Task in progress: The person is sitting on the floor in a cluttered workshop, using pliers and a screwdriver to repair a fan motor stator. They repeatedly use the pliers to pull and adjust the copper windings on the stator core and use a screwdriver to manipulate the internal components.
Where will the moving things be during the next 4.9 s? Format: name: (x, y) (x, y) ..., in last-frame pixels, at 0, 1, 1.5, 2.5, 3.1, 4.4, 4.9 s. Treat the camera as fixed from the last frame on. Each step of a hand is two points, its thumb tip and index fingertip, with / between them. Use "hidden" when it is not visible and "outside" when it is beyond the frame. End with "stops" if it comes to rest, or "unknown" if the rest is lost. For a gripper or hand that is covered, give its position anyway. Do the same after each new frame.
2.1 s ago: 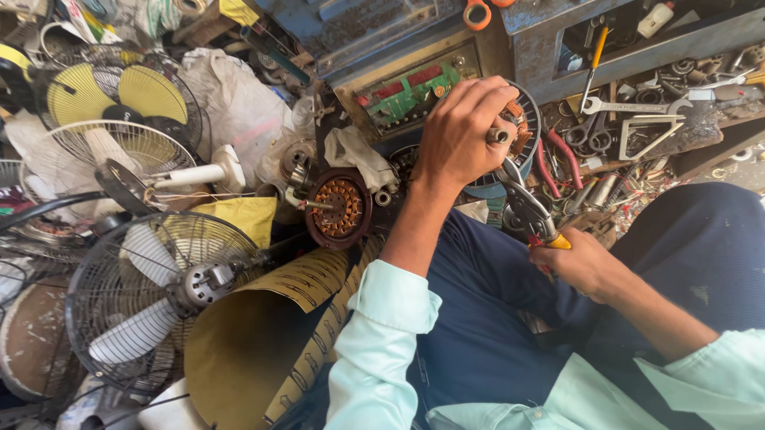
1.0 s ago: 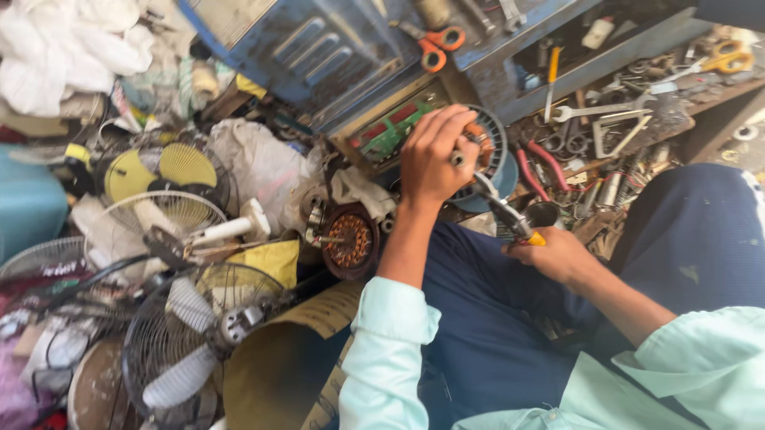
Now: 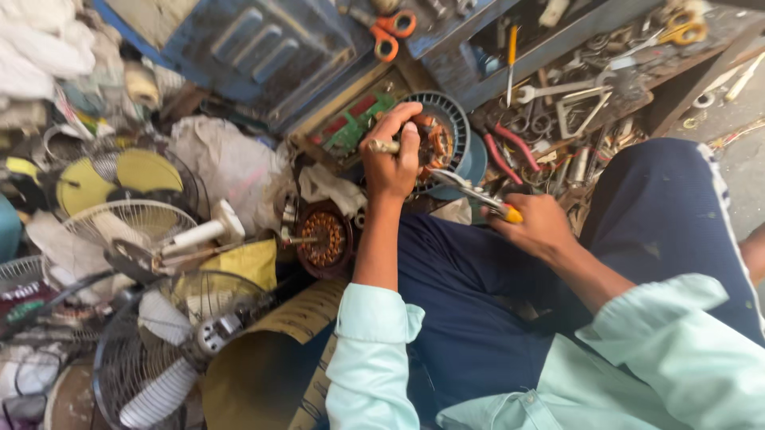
fan stator with copper coils and upright shaft: (421, 143) (415, 134) stops
snips with red and yellow handles: (490, 203) (518, 204) (490, 222) (505, 202) (493, 211) (486, 221) (490, 218)
left hand: (408, 125)/(415, 104) (429, 105)/(374, 97) (396, 121)/(403, 102) (411, 120)/(404, 97) (418, 125)/(411, 102) (404, 122)/(406, 103) (403, 124)/(407, 102)
right hand: (487, 215)/(506, 215) (499, 233)/(521, 223) (483, 254)/(495, 242) (529, 228)/(530, 209) (515, 237)/(516, 211) (507, 244)/(502, 224) (514, 246)/(515, 221)

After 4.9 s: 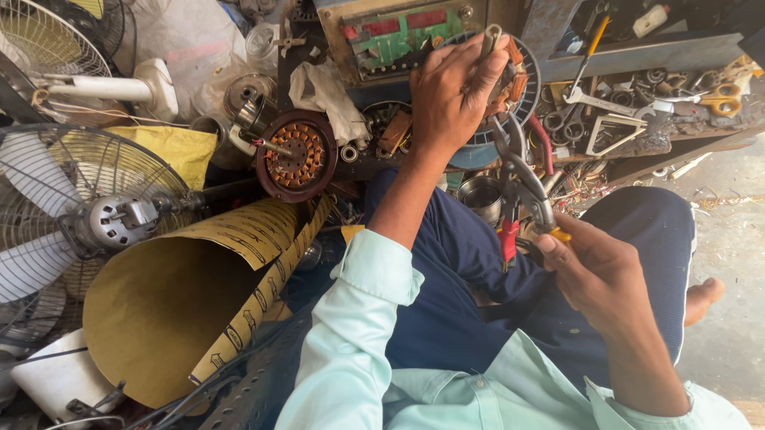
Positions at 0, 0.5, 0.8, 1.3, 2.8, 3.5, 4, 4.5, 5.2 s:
fan stator with copper coils and upright shaft: (497, 79) (497, 76) (499, 76) (498, 79) (488, 73) (488, 73) (476, 75) (476, 84) (451, 56)
snips with red and yellow handles: (528, 205) (524, 198) (526, 196) (532, 191) (533, 183) (539, 193) (542, 177) (560, 175) (546, 179)
left hand: (501, 64)/(503, 42) (503, 64)/(505, 41) (504, 66)/(504, 41) (501, 65)/(504, 42) (498, 176)/(479, 171) (500, 197)/(491, 189) (502, 36)/(504, 55) (499, 53)/(500, 56) (463, 56)/(435, 20)
right hand: (548, 243)/(549, 217) (545, 232)/(548, 210) (549, 228)/(545, 208) (558, 216)/(548, 199) (607, 217)/(585, 216) (528, 247)/(536, 218) (537, 222)/(544, 206) (545, 219)/(557, 209) (529, 224)/(533, 207)

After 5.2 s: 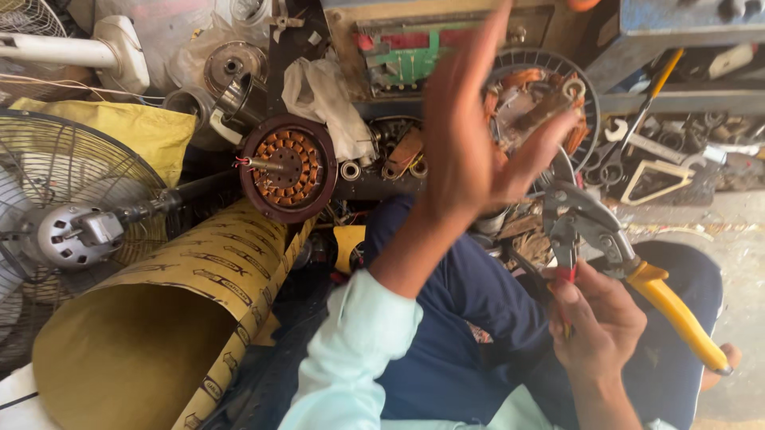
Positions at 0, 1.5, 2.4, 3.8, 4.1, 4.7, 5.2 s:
fan stator with copper coils and upright shaft: (535, 117) (548, 146) (570, 129) (557, 119) (561, 128) (594, 134) (594, 134)
snips with red and yellow handles: (595, 241) (584, 249) (549, 234) (563, 239) (544, 229) (551, 235) (557, 237)
left hand: (557, 124)/(518, 58) (616, 118)/(588, 97) (615, 111)/(601, 78) (598, 99)/(582, 59) (599, 106)/(593, 61) (630, 158)/(583, 56) (556, 267)/(556, 256)
right hand: (567, 290)/(574, 271) (580, 296)/(570, 305) (525, 277)/(526, 283) (550, 265)/(558, 293) (550, 265)/(562, 291) (556, 288)/(538, 258) (541, 281)/(534, 271)

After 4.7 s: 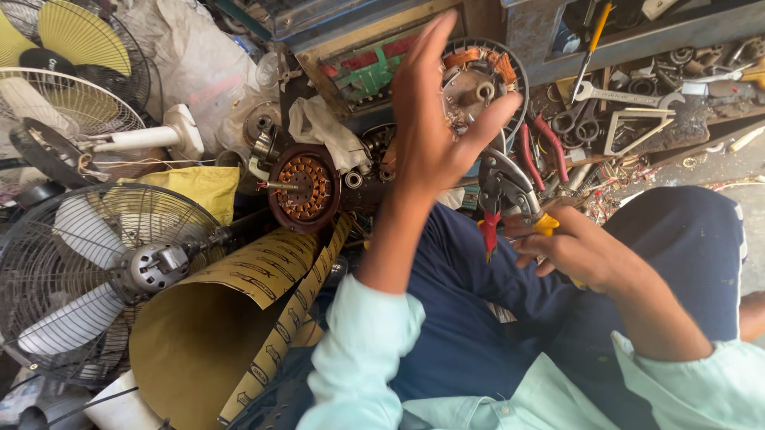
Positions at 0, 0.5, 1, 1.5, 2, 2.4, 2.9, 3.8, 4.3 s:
fan stator with copper coils and upright shaft: (477, 88) (477, 88) (464, 108) (463, 102) (461, 103) (458, 109) (446, 111) (464, 104) (463, 106)
left hand: (495, 105)/(432, 43) (503, 216)/(510, 211) (532, 222)/(508, 214) (523, 262)/(479, 221) (538, 275)/(522, 228) (529, 265)/(528, 232) (528, 284)/(511, 221) (522, 272)/(512, 235) (534, 282)/(485, 210)
right hand: (521, 241)/(508, 222) (507, 238)/(506, 233) (512, 260)/(495, 246) (507, 228)/(501, 251) (498, 250)/(491, 239) (488, 248)/(499, 252) (490, 237)/(501, 246) stops

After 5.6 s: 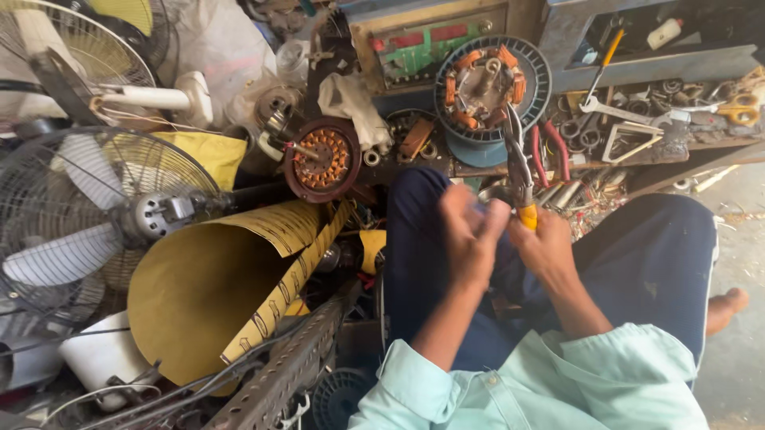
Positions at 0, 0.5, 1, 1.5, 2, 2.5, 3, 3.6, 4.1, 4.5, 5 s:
snips with red and yellow handles: (521, 186) (531, 193) (540, 196) (531, 193) (529, 182) (544, 188) (543, 187) (509, 249) (430, 337) (454, 302) (454, 302)
screwdriver with green handle and yellow shaft: (611, 49) (611, 49) (611, 49) (611, 49) (611, 49) (611, 49) (611, 49) (611, 49) (581, 81) (571, 189) (547, 228)
left hand: (501, 209)/(466, 187) (496, 145)/(467, 58) (518, 128)/(452, 83) (489, 133)/(471, 97) (483, 125)/(486, 101) (492, 119)/(480, 113) (481, 110)/(476, 116) (510, 239)/(491, 213) (444, 351)/(459, 329) (495, 268)/(476, 215) (515, 185)/(539, 164)
right hand: (513, 220)/(516, 232) (508, 234)/(515, 224) (516, 235)/(526, 225) (511, 241)/(519, 234) (514, 233)/(533, 228) (529, 236)/(548, 230) (527, 239)/(543, 217) (518, 287)/(518, 285) (566, 97)/(555, 111) (526, 217)/(520, 216) (526, 239)/(541, 220)

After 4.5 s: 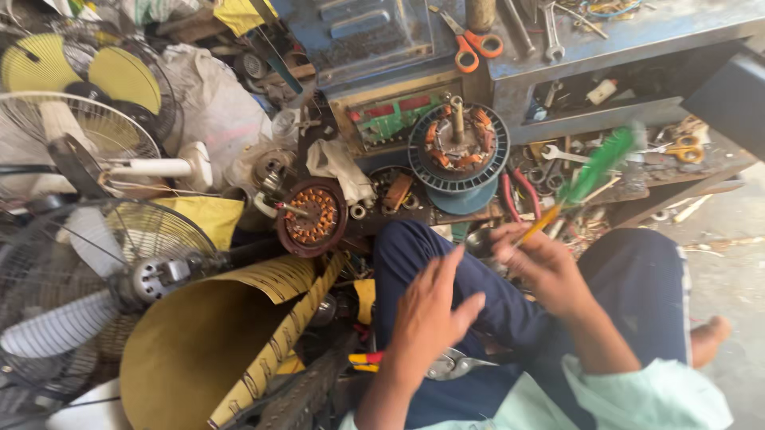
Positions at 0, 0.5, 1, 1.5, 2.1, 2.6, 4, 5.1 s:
screwdriver with green handle and yellow shaft: (544, 221) (518, 258) (496, 226) (494, 217) (492, 215) (487, 221) (494, 214) (528, 201)
left hand: (482, 299)/(460, 248) (494, 218)/(513, 198) (474, 180)/(476, 167) (477, 170)/(469, 162) (475, 167)/(461, 169) (476, 170)/(463, 172) (482, 164)/(470, 166) (470, 167)/(467, 143)
right hand: (508, 248)/(503, 247) (506, 270)/(518, 251) (499, 262)/(503, 245) (495, 263)/(513, 238) (489, 275)/(513, 231) (497, 282)/(506, 247) (505, 267)/(516, 236) (547, 230)/(556, 214)

